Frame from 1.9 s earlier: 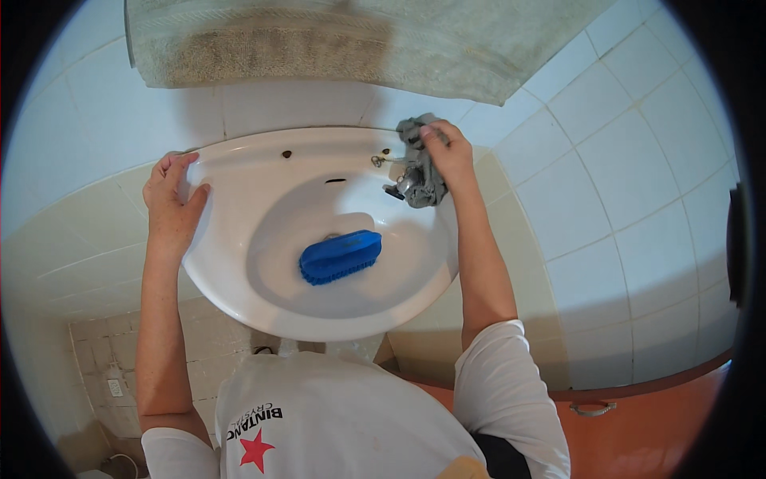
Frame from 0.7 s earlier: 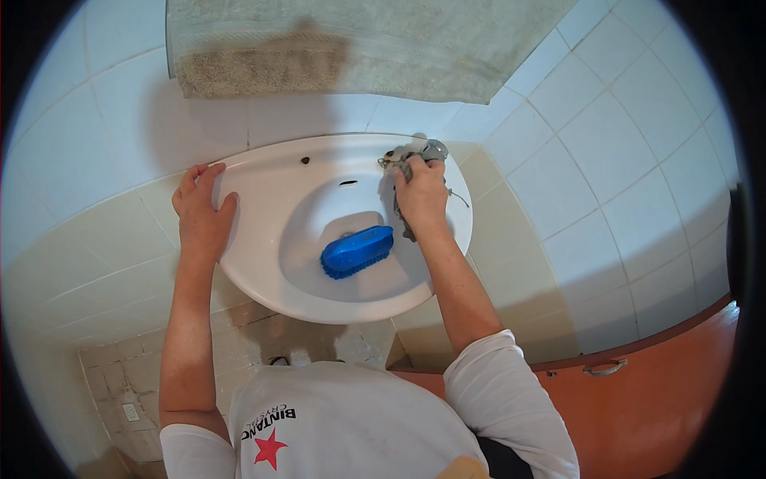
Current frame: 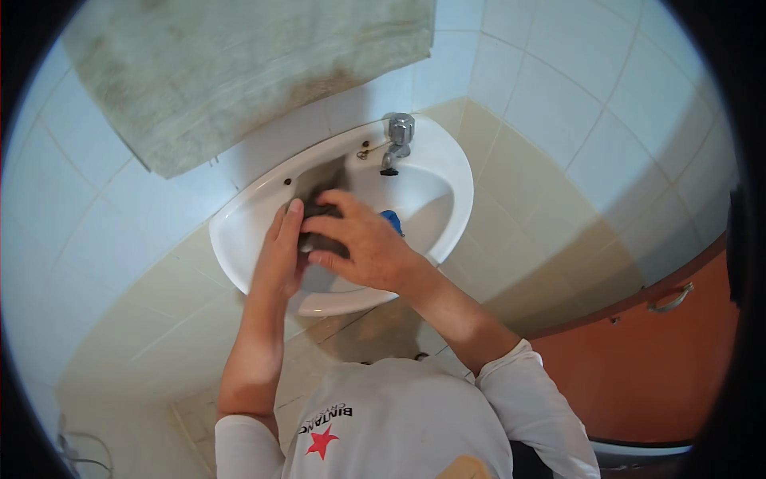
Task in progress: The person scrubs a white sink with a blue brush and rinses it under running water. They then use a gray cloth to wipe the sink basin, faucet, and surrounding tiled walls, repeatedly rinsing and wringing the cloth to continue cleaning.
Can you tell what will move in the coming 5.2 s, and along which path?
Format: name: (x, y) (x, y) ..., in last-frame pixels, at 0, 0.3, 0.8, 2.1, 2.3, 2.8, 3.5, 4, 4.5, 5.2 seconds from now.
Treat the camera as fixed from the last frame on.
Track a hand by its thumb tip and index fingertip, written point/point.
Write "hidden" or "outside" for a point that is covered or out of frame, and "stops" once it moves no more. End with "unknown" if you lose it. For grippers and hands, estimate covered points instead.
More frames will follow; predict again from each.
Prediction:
gray cloth: (321, 228) (336, 200) (354, 205) (365, 208) (367, 204) (372, 208) (374, 212) (362, 156) (400, 162) (408, 153)
left hand: (292, 209)/(296, 203) (325, 145)/(330, 148) (381, 149)/(375, 150) (369, 148)/(372, 149) (367, 153)/(370, 153) (386, 160)/(374, 149) (366, 150)/(380, 162) (374, 74)/(362, 80) (408, 129)/(408, 120) (401, 121)/(377, 117)
right hand: (328, 242)/(323, 220) (445, 168)/(449, 156) (445, 176)/(443, 162) (447, 178)/(442, 161) (446, 178)/(441, 161) (450, 179)/(444, 162) (448, 177)/(441, 161) (450, 179)/(443, 163) (449, 181)/(442, 164) (537, 326)/(541, 322)

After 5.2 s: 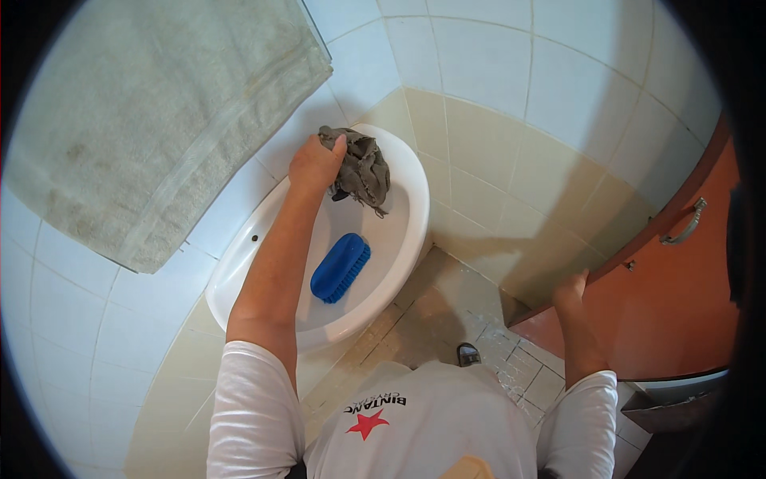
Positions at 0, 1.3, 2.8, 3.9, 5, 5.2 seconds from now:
gray cloth: (360, 168) (408, 189) (548, 308) (181, 277) (351, 67) (339, 13)
left hand: (339, 140)/(320, 145) (292, 310)/(283, 293) (283, 307)/(279, 301) (297, 299)/(296, 302) (282, 309)/(281, 312) (279, 314)/(278, 318)
right hand: (560, 289)/(564, 283) (413, 212)/(406, 200) (565, 293)/(551, 288) (201, 286)/(195, 294) (356, 86)/(344, 89) (349, 29)/(332, 23)

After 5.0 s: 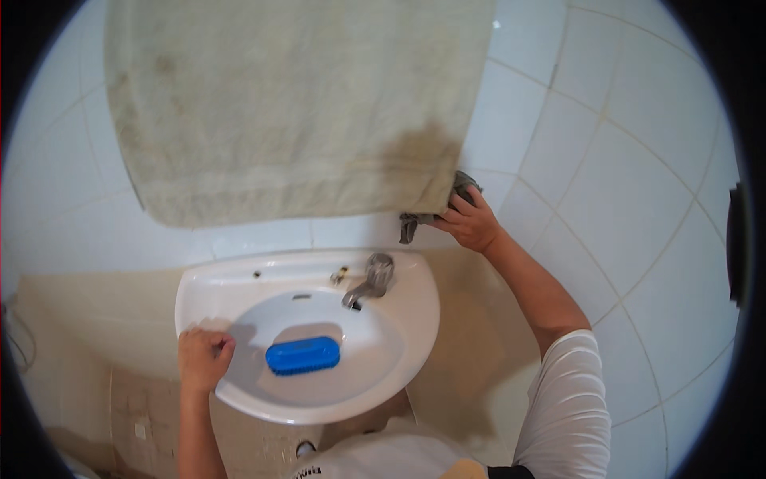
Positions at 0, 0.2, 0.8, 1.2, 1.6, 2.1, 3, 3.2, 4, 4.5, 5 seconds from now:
gray cloth: (452, 199) (484, 141) (561, 0) (505, 55) (450, 227) (511, 120) (520, 91) (478, 130) (511, 101) (572, 41) (436, 334)
left hand: (230, 345)/(227, 345) (225, 345)/(222, 346) (217, 346)/(215, 348) (217, 345)/(214, 346) (220, 341)/(219, 341) (212, 343)/(212, 343) (205, 345)/(205, 344) (209, 341)/(209, 340) (209, 341)/(209, 342) (211, 340)/(212, 341) (213, 334)/(212, 335)
right hand: (442, 219)/(430, 213) (479, 163)/(471, 146) outside (482, 71)/(478, 53) (442, 245)/(437, 234) (492, 135)/(499, 111) (476, 61)/(477, 40) (452, 150)/(449, 134) (494, 117)/(498, 93) (531, 2)/outside (446, 332)/(447, 322)

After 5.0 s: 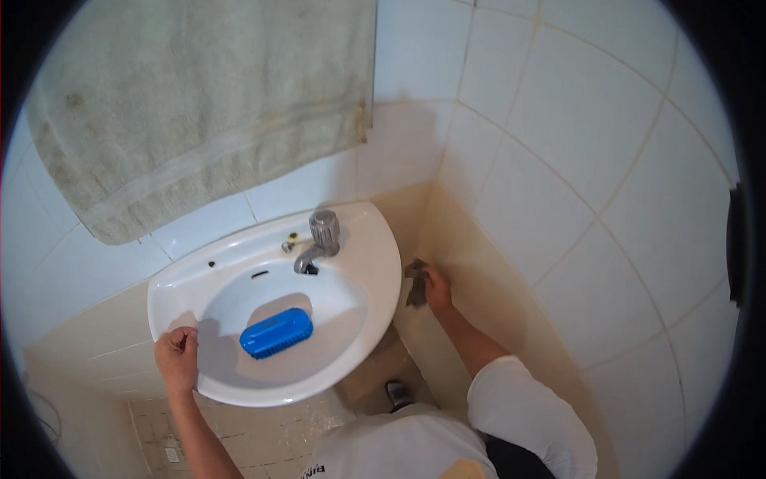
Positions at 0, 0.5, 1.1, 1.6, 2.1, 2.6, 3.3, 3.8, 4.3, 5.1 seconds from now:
gray cloth: (416, 283) (458, 354) (447, 365) hidden hidden outside (454, 287) (597, 50) hidden (482, 68)
left hand: (191, 335)/(191, 335) (218, 386)/(232, 366) (402, 357)/(444, 318) unknown
right hand: (427, 279)/(426, 269) (467, 361)/(463, 349) (598, 443)/(609, 437) (627, 421)/(647, 416) unknown

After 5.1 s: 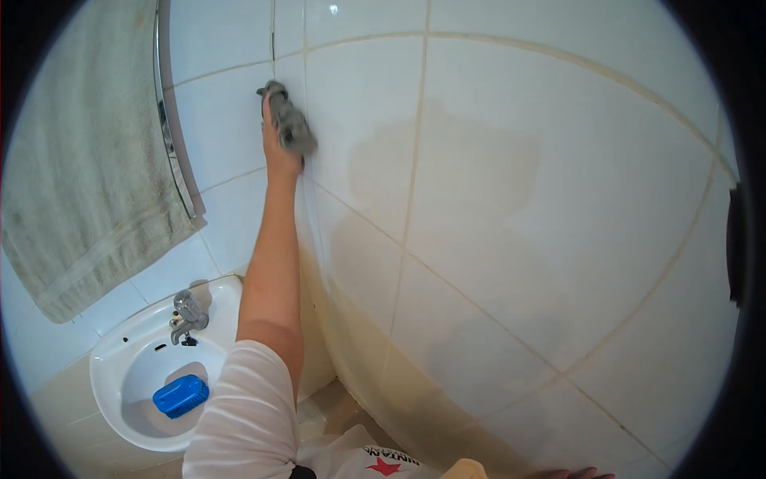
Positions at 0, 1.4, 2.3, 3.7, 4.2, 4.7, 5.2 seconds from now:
gray cloth: (290, 122) (564, 330) (413, 325) hidden hidden outside hidden
left hand: (286, 108)/(274, 85) (556, 404)/(585, 400) (442, 347)/(417, 300) (497, 385)/(498, 333) (503, 392)/(507, 339) (503, 381)/(510, 338) (505, 383)/(510, 334)

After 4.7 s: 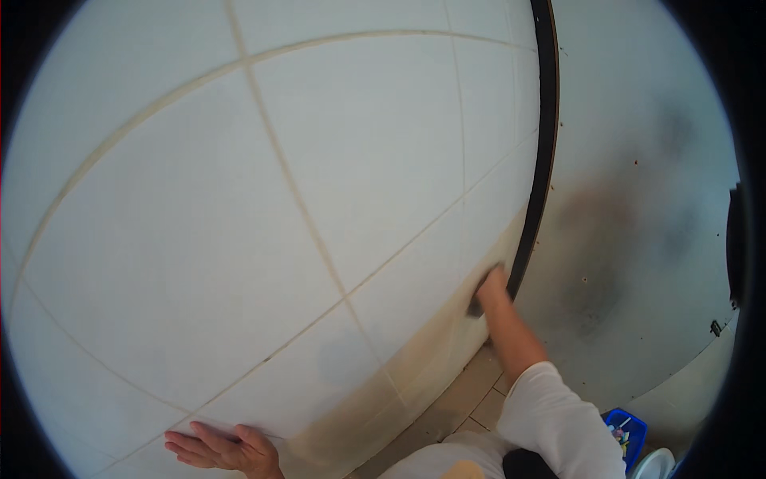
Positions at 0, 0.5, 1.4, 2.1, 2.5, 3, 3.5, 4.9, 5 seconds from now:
gray cloth: (482, 291) (243, 126) (515, 139) (428, 298) (488, 213) (456, 235) (421, 101) hidden hidden
right hand: (497, 263)/(488, 262) (244, 223)/(204, 183) (505, 145)/(511, 134) (411, 324)/(412, 311) (474, 228)/(488, 209) (450, 247)/(454, 218) (421, 71)/(424, 42) unknown

